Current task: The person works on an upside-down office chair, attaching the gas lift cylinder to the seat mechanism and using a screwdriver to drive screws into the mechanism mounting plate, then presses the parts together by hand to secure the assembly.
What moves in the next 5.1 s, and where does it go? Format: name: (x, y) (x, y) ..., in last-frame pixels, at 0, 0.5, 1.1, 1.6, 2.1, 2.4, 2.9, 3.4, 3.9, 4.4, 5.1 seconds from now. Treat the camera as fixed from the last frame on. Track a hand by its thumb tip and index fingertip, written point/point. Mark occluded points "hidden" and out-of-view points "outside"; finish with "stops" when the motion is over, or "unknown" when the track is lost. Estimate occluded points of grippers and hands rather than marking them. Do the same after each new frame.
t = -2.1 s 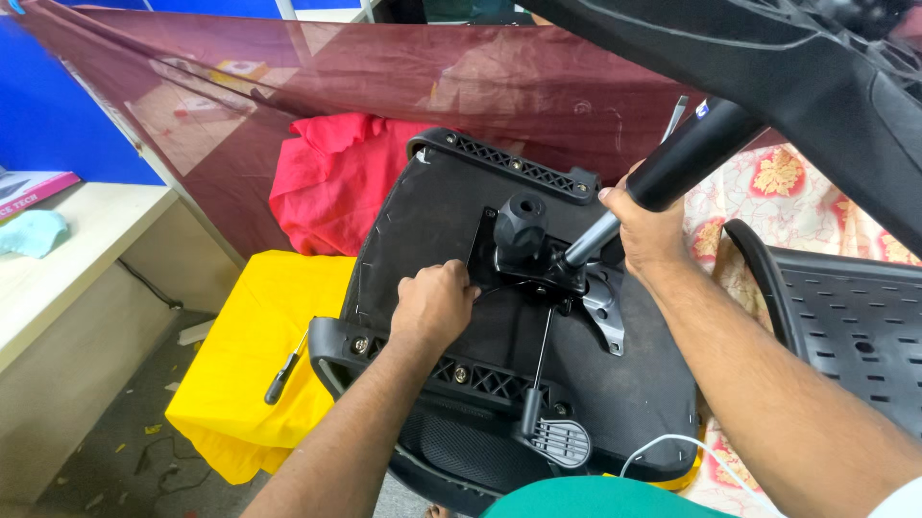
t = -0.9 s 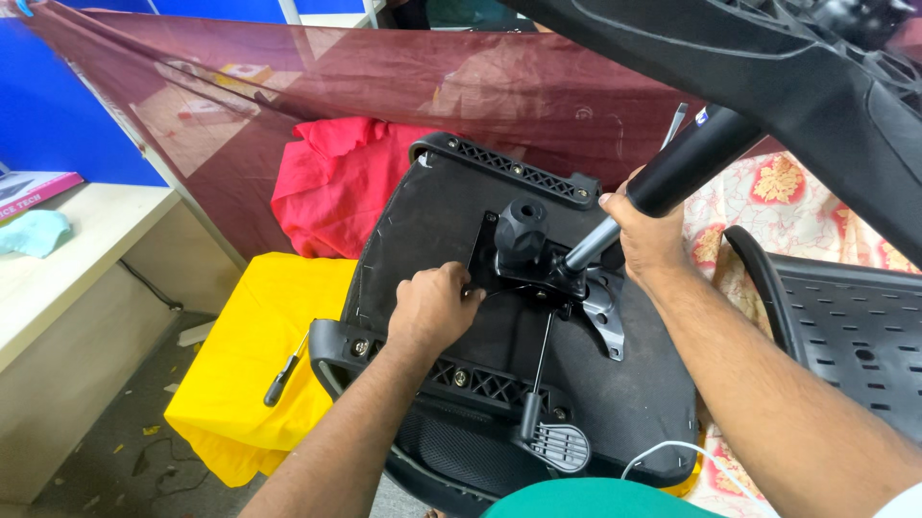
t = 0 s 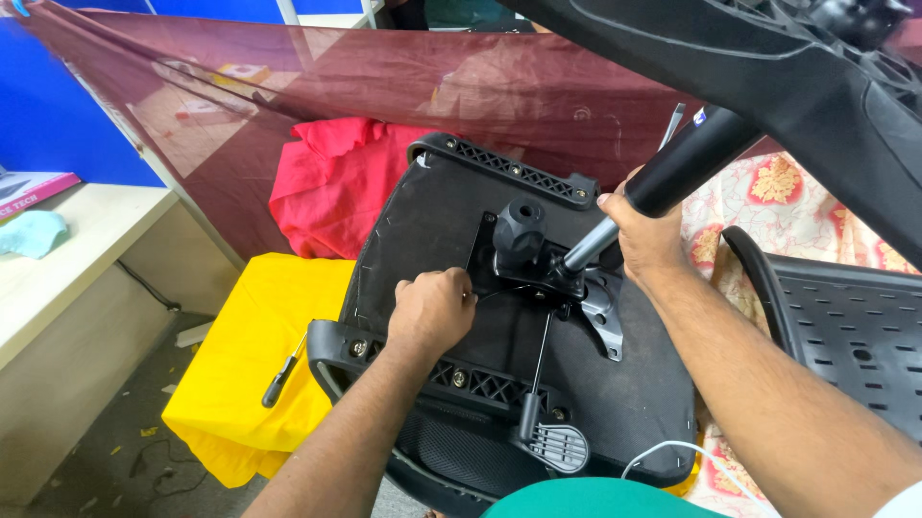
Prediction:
metal screw: hidden hidden (417, 255) (439, 254) (438, 226) (439, 208) (453, 201) (464, 195) (481, 205) (488, 212) (491, 213)
left hand: (469, 298)/(465, 297) (466, 302)/(463, 297) (414, 250)/(428, 229) (430, 236)/(441, 231) (427, 203)/(440, 211) (426, 188)/(449, 188) (456, 192)/(456, 182) (467, 203)/(470, 191) (483, 206)/(484, 197) (484, 210)/(489, 209) (493, 213)/(491, 211)

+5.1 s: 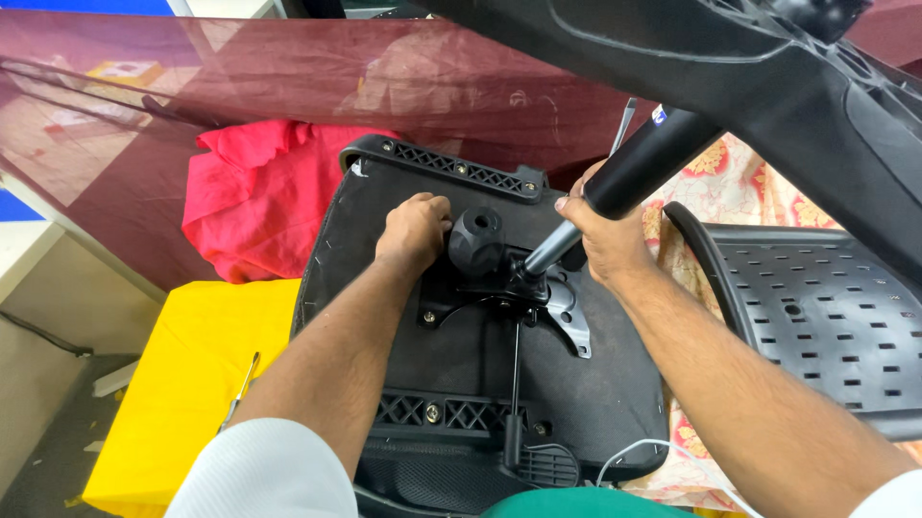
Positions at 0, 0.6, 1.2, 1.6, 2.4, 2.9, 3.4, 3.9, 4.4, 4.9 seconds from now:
left hand: (448, 223)/(446, 220) (444, 226)/(445, 219) (450, 230)/(440, 221) (445, 226)/(447, 219) (449, 227)/(451, 199) (444, 225)/(448, 222) (449, 227)/(449, 221) (445, 222)/(453, 216) (446, 226)/(456, 216) (448, 226)/(444, 215)

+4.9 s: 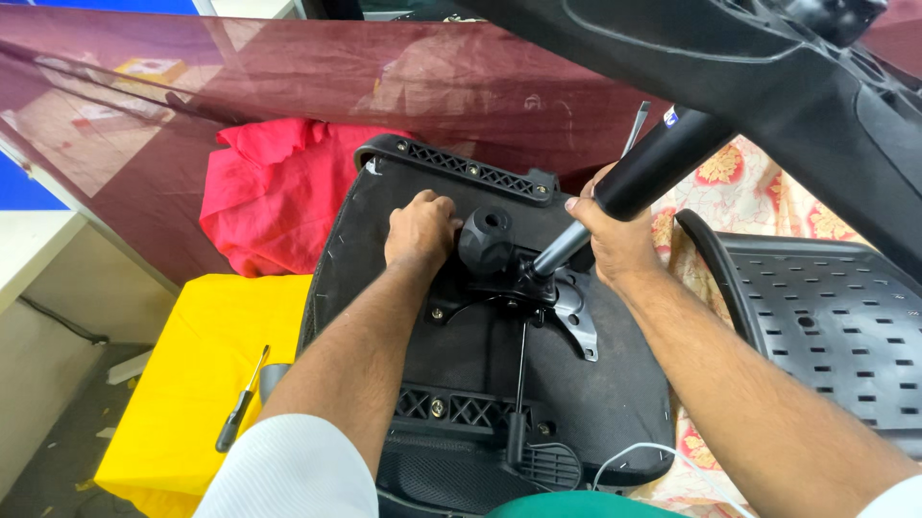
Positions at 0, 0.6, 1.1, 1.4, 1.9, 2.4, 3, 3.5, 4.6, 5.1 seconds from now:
left hand: (458, 224)/(454, 213) (456, 225)/(457, 211) (456, 223)/(462, 205) (457, 229)/(455, 204) (457, 226)/(460, 206) (460, 233)/(470, 218) (459, 233)/(459, 200) (461, 226)/(462, 203) (432, 248)/(425, 237) (409, 191)/(398, 165)

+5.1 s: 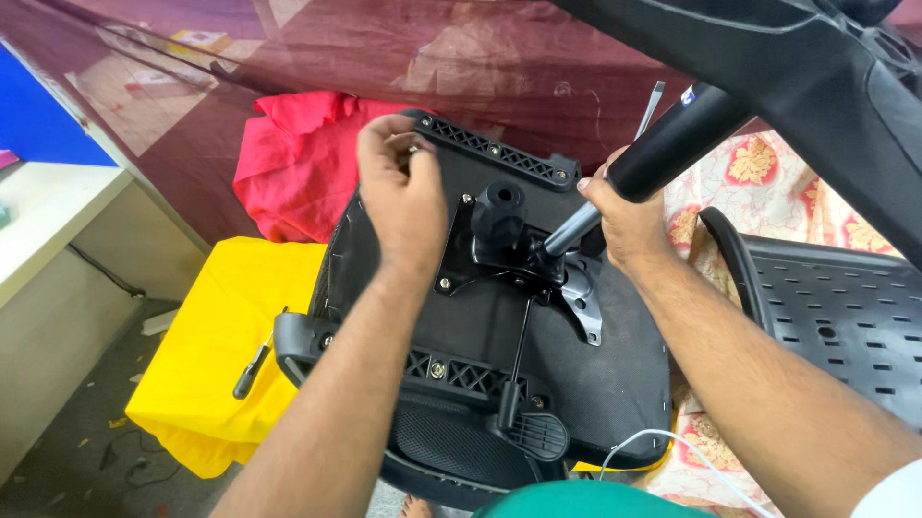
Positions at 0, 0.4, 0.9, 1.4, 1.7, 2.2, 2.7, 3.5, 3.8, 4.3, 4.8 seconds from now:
large flathead screwdriver with black handle: (648, 114) (632, 115) (610, 138) (660, 246) (625, 249) (604, 245) (642, 288) (637, 329) (626, 330) (621, 318) (611, 322)
metal screw: (415, 147) hidden hidden hidden hidden hidden (608, 286) (595, 330) (589, 327) stops
left hand: (420, 154)/(411, 128) (604, 254)/(571, 172) (609, 232)/(579, 142) (613, 210)/(576, 149) (593, 222)/(557, 139) (586, 228)/(554, 139) (588, 219)/(593, 196) stops
right hand: (582, 188)/(607, 170) (587, 181)/(605, 169) (580, 173)/(590, 186) (597, 235)/(594, 190) (588, 210)/(584, 188) (566, 193)/(570, 191) (607, 290)/(608, 287) (599, 335)/(602, 330) (594, 334)/(591, 330) (593, 329)/(597, 319) (587, 327)/(609, 327)

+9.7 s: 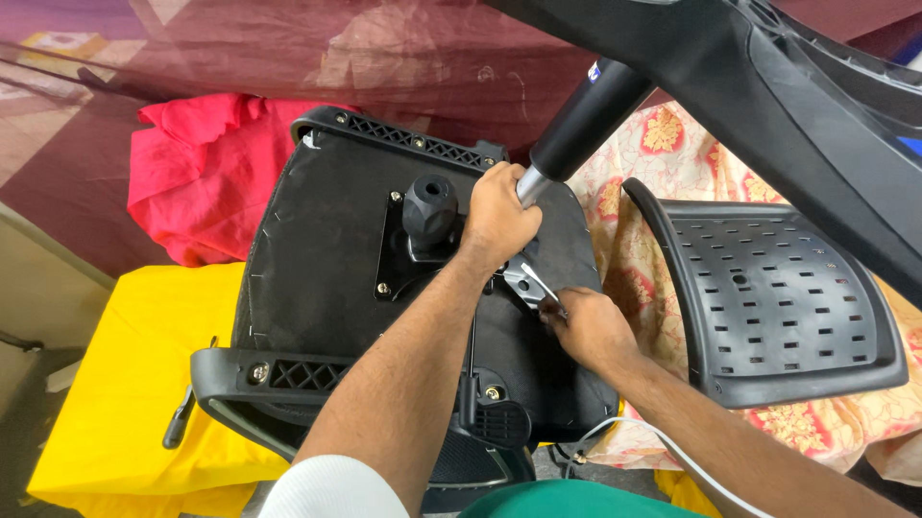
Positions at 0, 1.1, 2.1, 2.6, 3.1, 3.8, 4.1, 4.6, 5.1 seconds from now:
large flathead screwdriver with black handle: (555, 302) (568, 309) (552, 298) (551, 244) (539, 259) (527, 264) (537, 262) (585, 214) (559, 212)
left hand: (528, 207)/(529, 189) (528, 206)/(531, 186) (529, 211)/(532, 189) (545, 210)/(538, 181) (533, 213)/(536, 185) (533, 211)/(536, 187) (535, 211)/(536, 181) (531, 213)/(536, 202) (538, 211)/(544, 201)
right hand: (545, 320)/(550, 310) (543, 323)/(547, 305) (544, 318)/(554, 311) (531, 173)/(531, 183) (522, 197)/(513, 206) (518, 200)/(507, 205) (528, 203)/(517, 210) (555, 230)/(561, 223) (533, 228)/(543, 227)

